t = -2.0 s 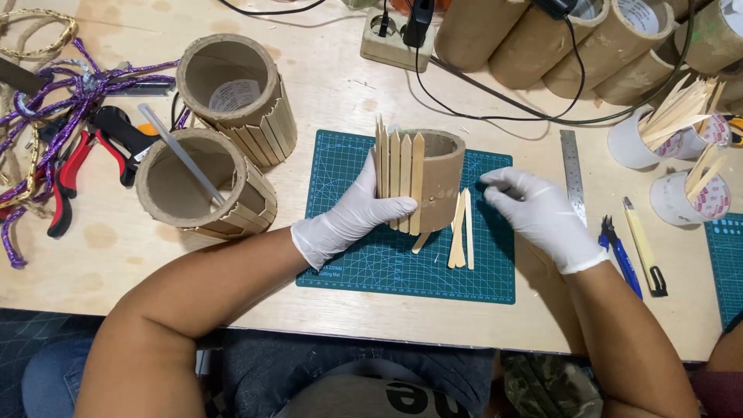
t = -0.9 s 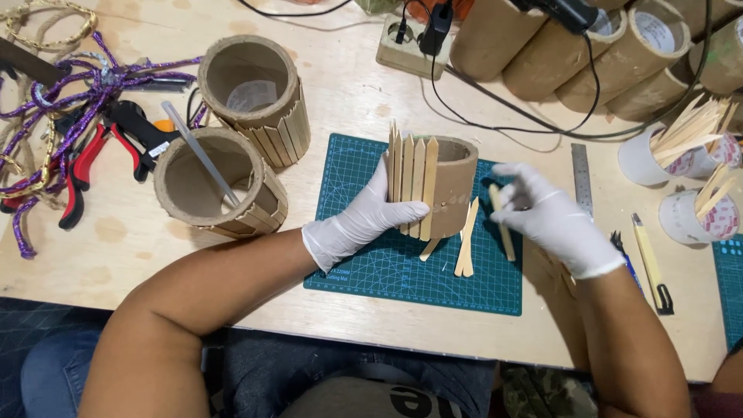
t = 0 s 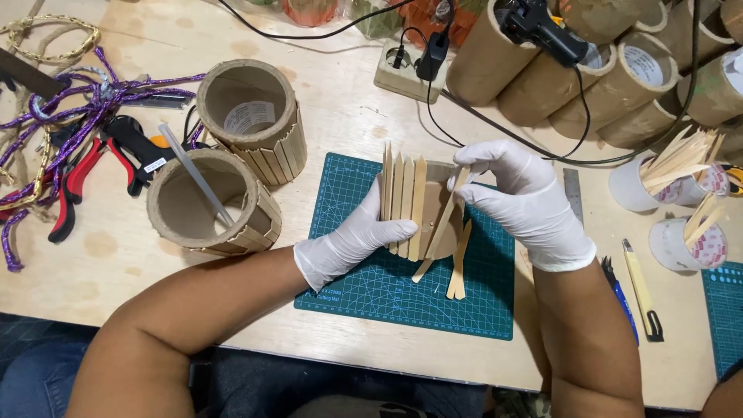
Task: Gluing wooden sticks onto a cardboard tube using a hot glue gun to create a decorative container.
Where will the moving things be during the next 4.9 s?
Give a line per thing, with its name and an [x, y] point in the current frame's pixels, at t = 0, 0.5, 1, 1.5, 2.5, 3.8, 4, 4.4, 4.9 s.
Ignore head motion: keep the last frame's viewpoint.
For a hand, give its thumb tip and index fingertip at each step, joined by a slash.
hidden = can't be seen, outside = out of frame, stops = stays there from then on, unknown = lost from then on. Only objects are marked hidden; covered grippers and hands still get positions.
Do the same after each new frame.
pointed wooden stick: [446, 214] [442, 214] [440, 212] [441, 215] [438, 217] [436, 212] [436, 211] stops
right hand: [454, 188]/[461, 148] [442, 191]/[449, 153] [438, 190]/[443, 151] [440, 191]/[444, 156] [440, 194]/[443, 159] [435, 194]/[438, 160] [437, 194]/[439, 160] [438, 194]/[441, 160] [444, 217]/[453, 144]

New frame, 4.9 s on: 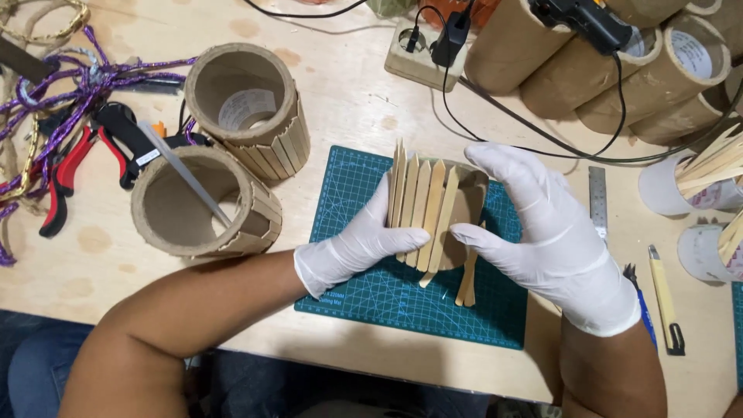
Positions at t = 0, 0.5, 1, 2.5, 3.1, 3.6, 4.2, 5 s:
right hand: [458, 231]/[472, 149] [433, 246]/[458, 158] [438, 245]/[458, 155] [430, 252]/[450, 161] [444, 252]/[462, 153] [436, 252]/[456, 164] stops

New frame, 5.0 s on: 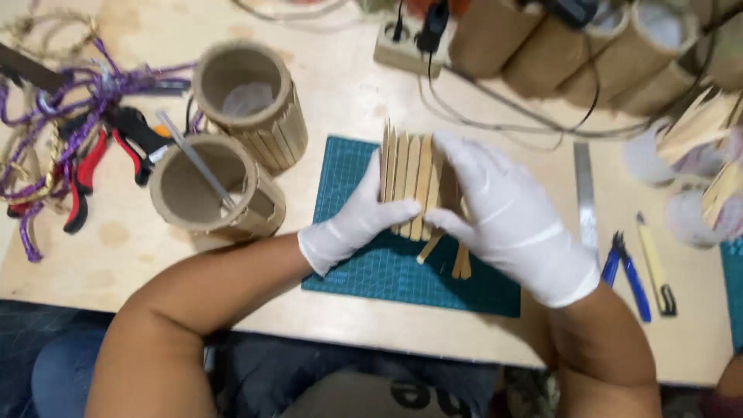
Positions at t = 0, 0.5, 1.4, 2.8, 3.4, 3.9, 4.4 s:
pointed wooden stick: [433, 193] [436, 199] [422, 199] [413, 184] stops
black hot glue gun: [567, 10] [567, 10] [567, 10] [503, 232] [493, 222] stops
left hand: [422, 206]/[407, 142] [422, 211]/[407, 129] [420, 215]/[394, 124] [421, 197]/[394, 128] [418, 198]/[395, 132] [420, 199]/[396, 131] [415, 198]/[401, 141]
right hand: [429, 219]/[440, 135] [462, 191]/[458, 182] [480, 159]/[470, 139] [482, 244]/[482, 248] [476, 243]/[479, 236] [477, 243]/[480, 235] [481, 249]/[482, 230]

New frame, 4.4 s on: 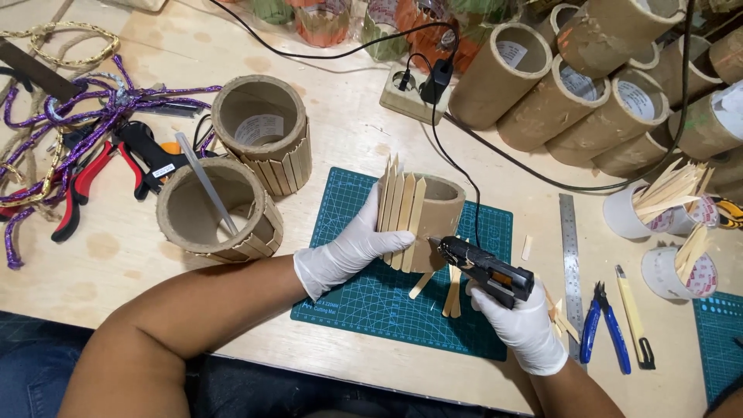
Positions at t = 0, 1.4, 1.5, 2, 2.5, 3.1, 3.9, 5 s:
black hot glue gun: [484, 268] [480, 274] [481, 273] [480, 273] [480, 273] [478, 275] [477, 293] [535, 85]
right hand: [472, 291]/[474, 272] [466, 287]/[472, 280] [465, 287]/[472, 280] [464, 288]/[474, 279] [460, 289]/[474, 278] [454, 289]/[470, 277] [494, 320]/[504, 283] [462, 249]/[456, 234]

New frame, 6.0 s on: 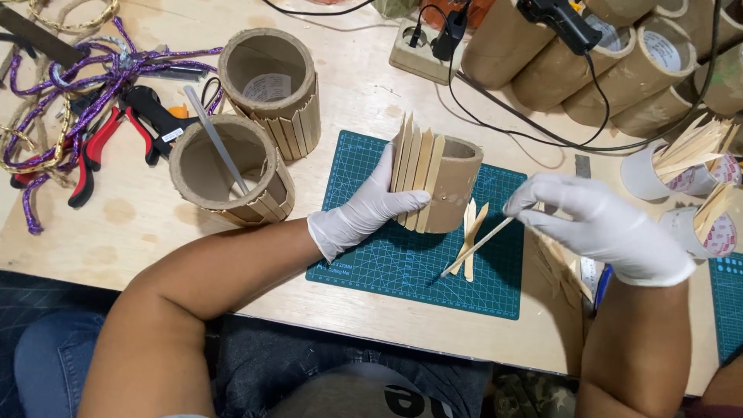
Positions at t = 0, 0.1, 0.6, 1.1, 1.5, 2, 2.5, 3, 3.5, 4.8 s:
pointed wooden stick: [481, 243] [480, 239] [457, 210] [450, 202] [450, 206] [448, 201] [448, 202] [446, 195] stops
left hand: [428, 194]/[416, 138] [427, 195]/[416, 137] [426, 203]/[427, 144] [426, 204]/[425, 144] [426, 204]/[423, 142] [427, 204]/[422, 141] [430, 206]/[421, 142] [428, 200]/[417, 139] [432, 208]/[416, 138] [436, 208]/[416, 134]
right hand: [520, 216]/[507, 213] [516, 207]/[499, 200] [481, 175]/[472, 157] [474, 165]/[469, 145] [473, 162]/[470, 151] [466, 160]/[466, 149] [464, 159]/[465, 151] [464, 155]/[463, 131] [442, 226]/[452, 196] [441, 224]/[455, 194]

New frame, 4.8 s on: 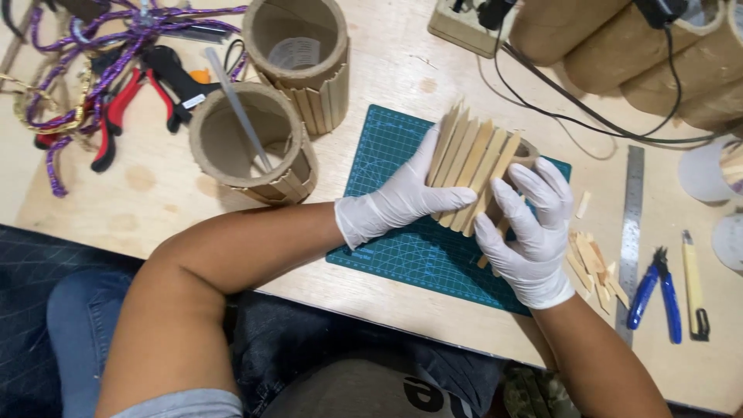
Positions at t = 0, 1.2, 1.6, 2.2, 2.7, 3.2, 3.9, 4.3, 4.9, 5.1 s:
left hand: [474, 197]/[458, 113] [474, 196]/[457, 112] [474, 191]/[456, 110] [472, 193]/[454, 113] [475, 194]/[455, 113] [475, 200]/[456, 117] [471, 207]/[458, 122] [475, 210]/[460, 121] stops
right hand: [477, 214]/[497, 183] [477, 211]/[494, 182] [467, 220]/[494, 175] [460, 233]/[494, 175] [457, 235]/[500, 173] [453, 229]/[507, 173] [469, 230]/[539, 155] [469, 230]/[491, 200] [468, 230]/[482, 196] [475, 246]/[490, 195]

